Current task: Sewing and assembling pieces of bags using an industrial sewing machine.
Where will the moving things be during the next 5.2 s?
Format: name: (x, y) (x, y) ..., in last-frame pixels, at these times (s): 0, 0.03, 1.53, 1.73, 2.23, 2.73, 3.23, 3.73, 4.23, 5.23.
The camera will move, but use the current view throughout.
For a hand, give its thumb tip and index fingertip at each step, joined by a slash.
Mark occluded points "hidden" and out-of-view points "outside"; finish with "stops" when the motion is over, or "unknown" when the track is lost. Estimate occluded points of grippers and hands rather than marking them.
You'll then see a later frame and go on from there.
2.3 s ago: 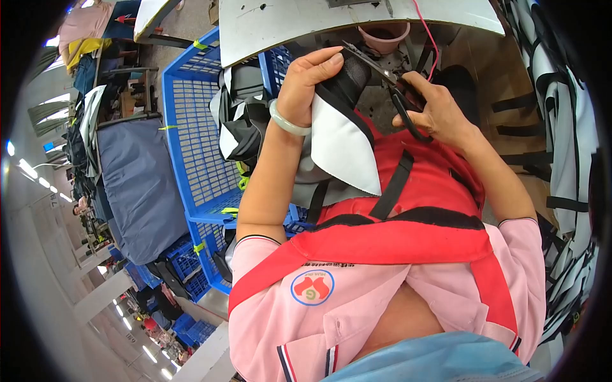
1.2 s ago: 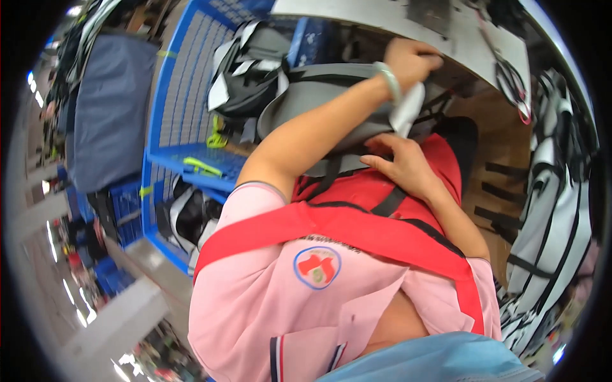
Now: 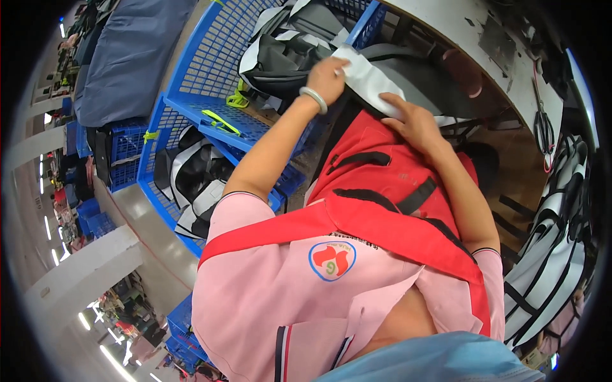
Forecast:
grey, white and black mesh bag panel: (406, 86) (406, 86) (524, 199) (524, 185) (523, 145) (509, 109) (506, 103) (510, 101) (498, 139) (516, 150)
grey, white and black mesh bag panel: (287, 59) (287, 59) (386, 112) (383, 97) (392, 53) (411, 55) (414, 50) (418, 43) (409, 99) (407, 73)
grey, white and black mesh bag panel: hidden hidden hidden hidden hidden hidden hidden hidden (331, 36) (321, 47)
left hand: (342, 73)/(348, 65) (335, 66)/(340, 58) (515, 180)/(504, 128) (508, 124)/(501, 107) (515, 60)/(517, 60) (505, 38)/(501, 37) (502, 29)/(499, 27) (504, 24)/(502, 21) (459, 194)/(459, 192) (334, 42)/(326, 39)
right hand: (389, 123)/(387, 98) (391, 124)/(389, 100) (529, 155)/(524, 139) (524, 128)/(517, 113) (532, 97)/(527, 97) (526, 61)/(519, 64) (525, 54)/(517, 53) (530, 53)/(525, 55) (500, 105)/(498, 74) (552, 162)/(553, 147)

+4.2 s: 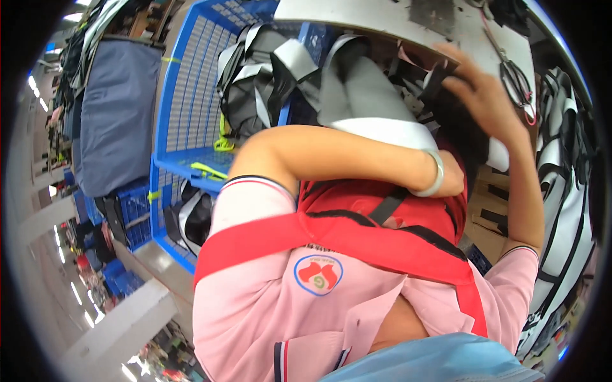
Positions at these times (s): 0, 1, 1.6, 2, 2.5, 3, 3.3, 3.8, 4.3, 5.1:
grey, white and black mesh bag panel: (459, 119) (488, 123) (532, 167) (505, 149) (504, 104) (504, 88) (504, 88) (501, 91) (553, 209) (588, 157)
grey, white and black mesh bag panel: (368, 105) (360, 83) (470, 152) (463, 116) (465, 73) (450, 60) (448, 58) (442, 57) (543, 141) hidden
grey, white and black mesh bag panel: (260, 81) (255, 95) (371, 105) (374, 96) (383, 43) (383, 30) (383, 30) (379, 28) (432, 81) (391, 92)
left hand: (439, 187)/(439, 184) (277, 78)/(270, 76) (435, 181)/(439, 163) (449, 72)/(439, 64) (446, 25)/(440, 21) (442, 1)/outside outside outside (392, 107)/(396, 102) (406, 160)/(406, 157)
right hand: (450, 81)/(438, 49) (531, 119)/(529, 103) (469, 208)/(473, 192) (481, 110)/(475, 93) (483, 57)/(480, 49) (478, 25)/(476, 27) (479, 23)/(471, 17) (477, 8)/(471, 8) (558, 173)/(572, 151) (579, 147)/(577, 147)

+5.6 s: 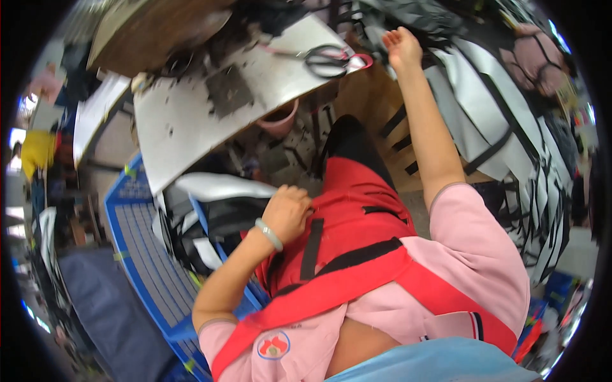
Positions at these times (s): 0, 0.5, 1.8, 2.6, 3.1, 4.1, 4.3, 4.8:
grey, white and black mesh bag panel: (228, 201) (239, 190) (323, 156) (309, 157) (292, 130) (283, 108) (281, 110) (286, 155)
grey, white and black mesh bag panel: hidden (197, 261) (223, 278) (220, 249) (206, 214) (205, 179) (206, 177) (236, 245)
left hand: (310, 213)/(309, 209) (336, 201)/(338, 198) (370, 251)/(364, 245) (247, 160)/(253, 157) (223, 107)/(232, 101) (206, 74)/(214, 70) (204, 72)/(212, 67) (260, 162)/(250, 163)
right hand: (401, 28)/(396, 29) (280, 169)/(268, 155) (330, 111)/(322, 115) (279, 141)/(280, 142) (258, 91)/(266, 95) (239, 57)/(247, 53) (240, 54)/(249, 48) (294, 160)/(289, 147)

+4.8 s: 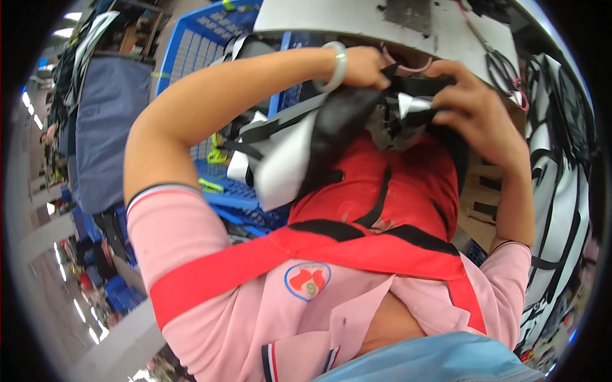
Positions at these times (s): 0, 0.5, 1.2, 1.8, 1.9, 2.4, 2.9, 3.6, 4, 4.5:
grey, white and black mesh bag panel: (435, 105) (407, 131) (402, 121) (484, 121) (485, 128) (459, 130) (470, 185) (534, 169) (490, 148) (472, 105)
grey, white and black mesh bag panel: (306, 138) (328, 123) (327, 112) (366, 106) (366, 128) (406, 122) (357, 211) (473, 156) (447, 140) (428, 93)
grey, white and black mesh bag panel: hidden hidden hidden (242, 161) (239, 166) (173, 113) (221, 236) (320, 119) (309, 122) (309, 85)
left hand: (386, 86)/(371, 79) (282, 76)/(284, 67) (276, 125)/(274, 120) (304, 114)/(303, 114) (306, 116)/(309, 113) (109, 77)/(119, 63) (206, 155)/(273, 147) (395, 7)/(425, 9) (444, 39)/(459, 35) (423, 24)/(417, 17)
right hand: (440, 116)/(442, 102) (421, 126)/(422, 120) (417, 110)/(417, 102) (494, 102)/(491, 96) (494, 109)/(492, 103) (476, 108)/(476, 104) (465, 182)/(468, 154) (535, 134)/(533, 123) (476, 119)/(471, 106) (463, 73)/(465, 59)

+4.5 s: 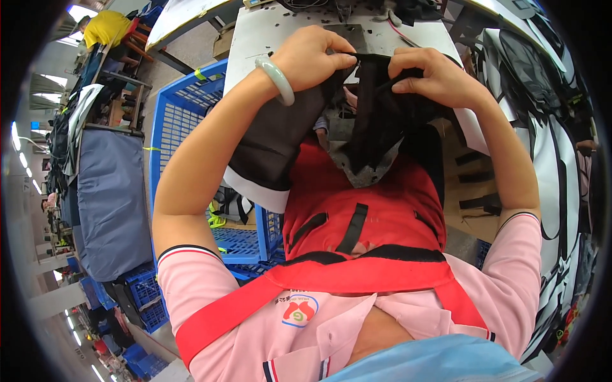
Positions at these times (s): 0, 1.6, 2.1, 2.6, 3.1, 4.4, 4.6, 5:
grey, white and black mesh bag panel: (416, 115) (397, 84) (437, 151) (561, 106) (537, 80) hidden hidden hidden
grey, white and black mesh bag panel: (375, 119) (356, 91) (395, 127) (537, 71) (532, 66) hidden hidden hidden
grey, white and black mesh bag panel: (273, 143) (287, 111) (292, 152) (302, 169) (298, 178) (326, 161) (338, 151) (335, 156)
grey, white and black mesh bag panel: hidden hidden hidden hidden hidden (215, 180) (215, 180) (263, 236)
left hand: (351, 60)/(348, 54) (324, 19)/(322, 17) (311, 85)/(312, 85) (339, 108)/(340, 106) (334, 125)/(335, 124) (260, 155)/(263, 144) (265, 149)/(269, 146) (356, 192)/(326, 191)
right hand: (399, 89)/(398, 76) (379, 41)/(382, 38) (416, 153)/(416, 139) unknown

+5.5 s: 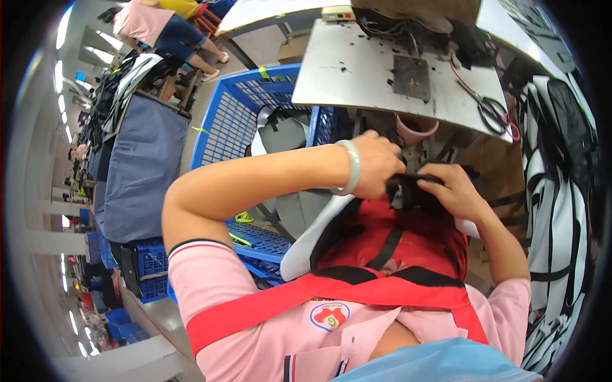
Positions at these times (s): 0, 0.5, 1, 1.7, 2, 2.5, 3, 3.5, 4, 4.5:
grey, white and black mesh bag panel: (430, 201) (458, 153) (446, 140) (438, 132) (437, 125) (437, 153) (430, 185) (420, 187) (437, 180) (471, 188)
grey, white and black mesh bag panel: (311, 220) (335, 176) (345, 146) (347, 135) (355, 130) (354, 168) (376, 185) (370, 176) (368, 141) (421, 158)
grey, white and black mesh bag panel: hidden hidden hidden hidden hidden hidden (276, 156) (276, 156) (280, 156) (310, 199)
left hand: (380, 179)/(397, 171) (421, 117)/(422, 117) (412, 76)/(410, 76) (406, 68)/(404, 66) (412, 59)/(409, 57) (389, 64)/(393, 66) (379, 124)/(380, 113) (303, 179)/(300, 164) (292, 176)/(295, 177) (386, 170)/(365, 187)
right hand: (422, 184)/(421, 178) (457, 122)/(449, 121) (442, 82)/(436, 81) (434, 71)/(430, 73) (436, 64)/(433, 63) (438, 137)/(438, 128) (435, 195)/(434, 189) (437, 181)/(435, 175) (450, 162)/(451, 157) (488, 176)/(487, 173)

